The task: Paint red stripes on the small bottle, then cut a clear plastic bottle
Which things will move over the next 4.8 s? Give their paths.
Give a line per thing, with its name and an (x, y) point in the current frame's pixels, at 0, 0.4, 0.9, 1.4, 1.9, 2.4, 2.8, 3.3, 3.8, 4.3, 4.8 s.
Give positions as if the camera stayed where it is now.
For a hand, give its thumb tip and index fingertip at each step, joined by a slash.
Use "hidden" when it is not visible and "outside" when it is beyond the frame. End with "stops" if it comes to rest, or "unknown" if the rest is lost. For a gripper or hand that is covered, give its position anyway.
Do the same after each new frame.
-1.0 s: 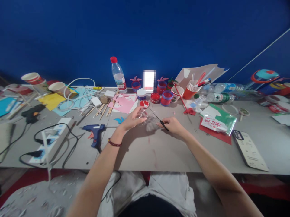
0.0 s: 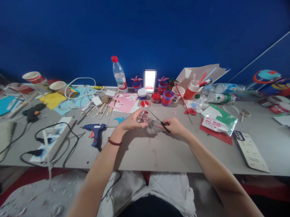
left hand: (148, 125)/(146, 116) (147, 125)/(147, 116) (147, 128)/(148, 119) (145, 123)/(147, 113) (145, 112)/(144, 108) (150, 120)/(144, 115) (146, 118)/(143, 113) (143, 117)/(143, 115) (145, 119)/(146, 117) (143, 114)/(146, 115) (149, 115)/(145, 112)

